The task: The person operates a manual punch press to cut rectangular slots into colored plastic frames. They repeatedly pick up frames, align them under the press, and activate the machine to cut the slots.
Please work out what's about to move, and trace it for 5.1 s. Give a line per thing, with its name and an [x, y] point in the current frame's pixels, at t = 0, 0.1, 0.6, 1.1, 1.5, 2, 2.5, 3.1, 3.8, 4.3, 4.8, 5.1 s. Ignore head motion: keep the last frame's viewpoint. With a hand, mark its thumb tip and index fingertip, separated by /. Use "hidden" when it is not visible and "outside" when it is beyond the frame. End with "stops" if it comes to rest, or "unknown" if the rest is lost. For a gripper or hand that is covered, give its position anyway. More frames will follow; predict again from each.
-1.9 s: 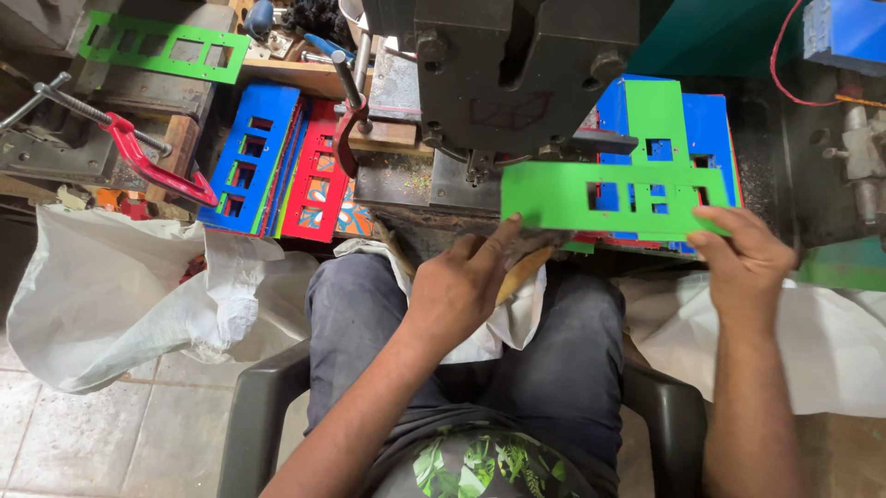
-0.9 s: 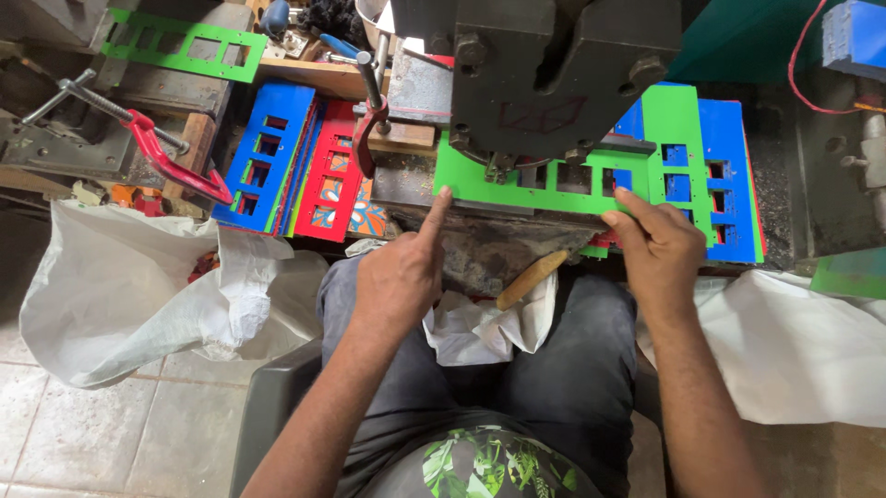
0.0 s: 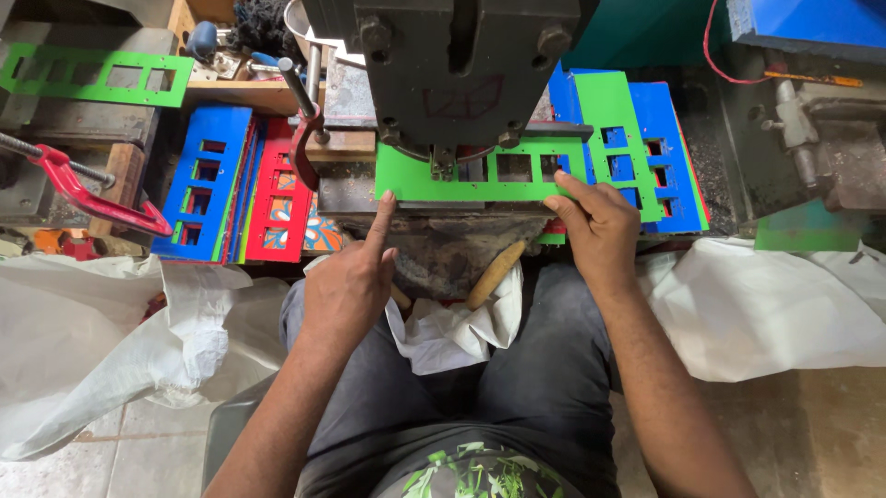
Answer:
green slotted plastic frame: [480, 169] [480, 170] [482, 171] [480, 172] [483, 173] [474, 167] [469, 165] [471, 164] [471, 162] [470, 163] [480, 184] [436, 345]
left hand: [394, 258]/[385, 194] [394, 262]/[385, 198] [395, 262]/[385, 197] [395, 265]/[382, 201] [390, 257]/[376, 202] [360, 188]/[363, 204] [353, 182]/[364, 200] [350, 184]/[362, 203] [349, 183]/[363, 203] [347, 182]/[363, 200] [358, 210]/[367, 234] [283, 327]/[288, 344]
right hand: [550, 200]/[561, 174] [549, 203]/[561, 177] [550, 205]/[562, 178] [549, 207]/[561, 181] [549, 208]/[560, 181] [539, 201]/[552, 171] [533, 193]/[541, 167] [547, 182]/[542, 169] [550, 179]/[543, 168] [551, 178]/[544, 168] [561, 205]/[564, 179] [545, 348]/[541, 352]

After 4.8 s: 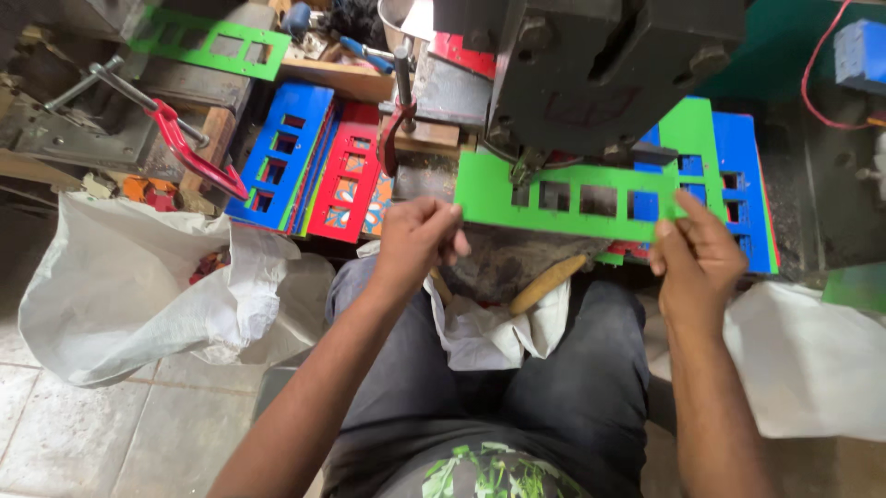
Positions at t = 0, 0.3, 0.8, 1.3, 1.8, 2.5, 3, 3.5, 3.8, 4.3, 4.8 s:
green slotted plastic frame: [566, 196] [501, 347] [334, 205] [366, 184] stops
green slotted plastic frame: [691, 166] [691, 166] [691, 166] [691, 166] [773, 205] [676, 231] [659, 203] [658, 200] [659, 200] [652, 199] [643, 199]
left hand: [454, 203]/[458, 228] [373, 306]/[374, 323] [272, 253]/[264, 240] [417, 301]/[411, 285] [605, 337]/[601, 337] [615, 232]/[630, 247] [603, 288]/[594, 222] [591, 293]/[587, 222] [593, 291]/[586, 219] [586, 290]/[576, 220] [565, 289]/[567, 214]
right hand: [659, 229]/[666, 203] [616, 372]/[609, 375] [321, 276]/[322, 294] [659, 249]/[721, 221] [812, 299]/[842, 276] [796, 296]/[806, 265] [758, 255]/[777, 227] [754, 250]/[788, 215] [750, 246]/[784, 211] [738, 247]/[776, 214] [725, 246]/[763, 217]

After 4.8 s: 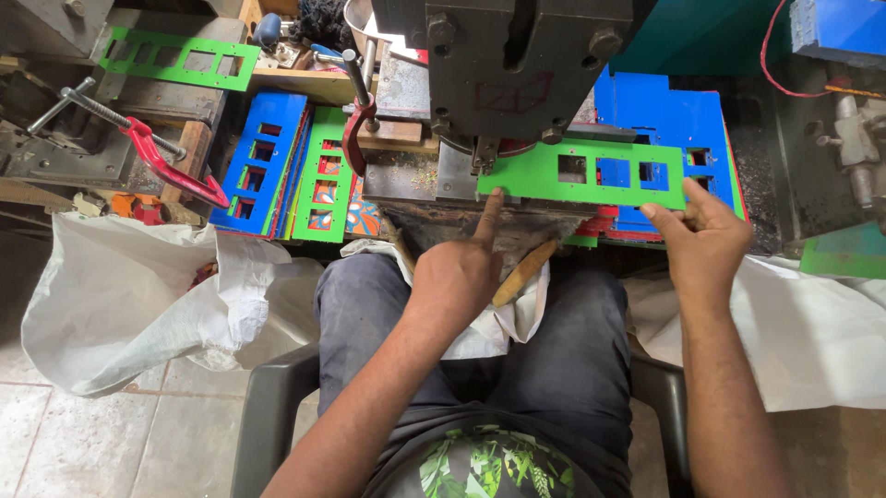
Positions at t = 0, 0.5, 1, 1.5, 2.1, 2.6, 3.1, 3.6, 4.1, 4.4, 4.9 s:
green slotted plastic frame: [581, 172] [510, 162] [513, 170] [514, 171] [515, 170] [517, 168] [518, 169] [518, 167] stops
left hand: [498, 258]/[491, 186] [413, 251]/[416, 179] [423, 256]/[420, 186] [427, 257]/[421, 186] [429, 257]/[423, 187] [429, 257]/[423, 184] [431, 258]/[423, 184] [476, 279]/[474, 272] [495, 304]/[492, 295] [506, 281]/[503, 273] [407, 160]/[414, 179]
right hand: [650, 209]/[684, 180] [573, 198]/[596, 169] [581, 205]/[610, 174] [581, 206]/[611, 174] [584, 205]/[611, 172] [587, 205]/[614, 172] [620, 195]/[624, 180] [621, 223]/[670, 197] [612, 234]/[647, 208] [635, 190]/[628, 184] [616, 180]/[616, 160]

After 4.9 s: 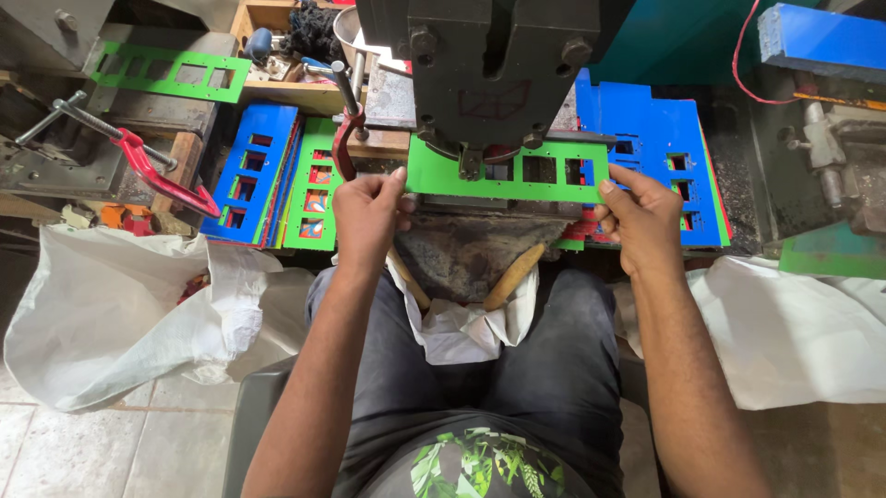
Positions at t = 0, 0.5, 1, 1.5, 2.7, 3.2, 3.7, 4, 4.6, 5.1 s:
green slotted plastic frame: [508, 169] [506, 167] [508, 167] [505, 222] [306, 184] stops
blue slotted plastic frame: [626, 154] [626, 154] [626, 154] [626, 154] [626, 154] [626, 154] [637, 168] [646, 172] [643, 254] [584, 185]
left hand: [400, 169]/[407, 188] [407, 167]/[411, 193] [407, 167]/[412, 193] [386, 218]/[389, 238] [387, 285]/[385, 283] [495, 324]/[487, 322] [519, 340]/[511, 339] [589, 297]/[581, 309] [601, 242]/[611, 243] [541, 235]/[541, 228]
right hand: [601, 186]/[601, 167] [599, 181]/[597, 163] [601, 179]/[597, 163] [606, 223]/[600, 228] [586, 217]/[618, 195] [612, 239]/[634, 223] [633, 246]/[649, 228] [678, 250]/[678, 233] [722, 337]/[732, 303] [655, 228]/[665, 201]

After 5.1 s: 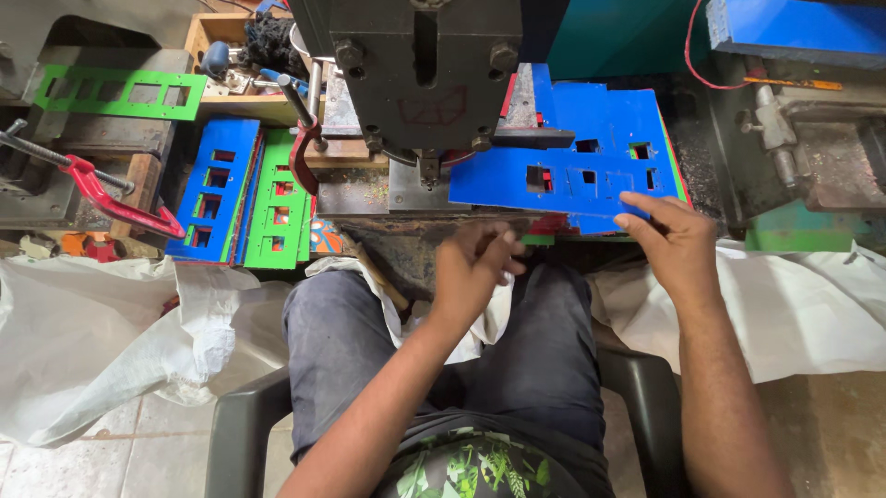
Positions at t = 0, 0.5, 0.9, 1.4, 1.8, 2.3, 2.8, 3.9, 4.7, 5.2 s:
blue slotted plastic frame: [551, 181] [539, 175] [535, 173] [521, 172] [493, 170] [460, 174] [455, 178] [456, 177] [452, 179] [458, 166]
left hand: [506, 236]/[508, 228] [465, 254]/[439, 195] [450, 252]/[434, 197] [445, 254]/[435, 203] [407, 246]/[396, 195] [375, 253]/[362, 200] [370, 254]/[358, 204] [369, 257]/[354, 206] [365, 256]/[351, 208] [351, 177]/[358, 195]
right hand: [619, 220]/[626, 193] [607, 210]/[618, 178] [604, 204]/[624, 169] [594, 205]/[610, 172] [562, 201]/[582, 170] [527, 204]/[548, 173] [523, 208]/[541, 177] [519, 210]/[536, 181] [516, 211]/[531, 183] [541, 172]/[549, 151]

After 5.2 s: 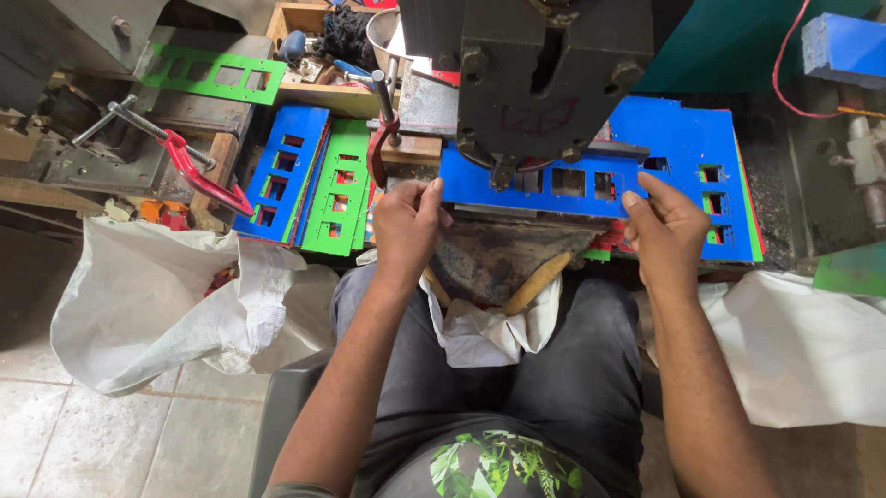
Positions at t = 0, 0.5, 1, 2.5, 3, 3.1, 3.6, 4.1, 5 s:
blue slotted plastic frame: [539, 180] [541, 172] [539, 170] [515, 264] [374, 443] [349, 455] [307, 421] [337, 233] [350, 177]
left hand: [439, 183]/[441, 201] [446, 170]/[446, 187] [445, 165]/[448, 187] [417, 233]/[418, 242] [272, 298]/[282, 304] [243, 309]/[256, 310] [186, 307]/[211, 310] [295, 260]/[307, 258] [328, 206]/[320, 199]
right hand: [627, 195]/[636, 174] [633, 178]/[636, 162] [633, 174]/[635, 159] [604, 295]/[606, 295] outside outside outside [358, 301]/[354, 319] [639, 239]/[685, 214]

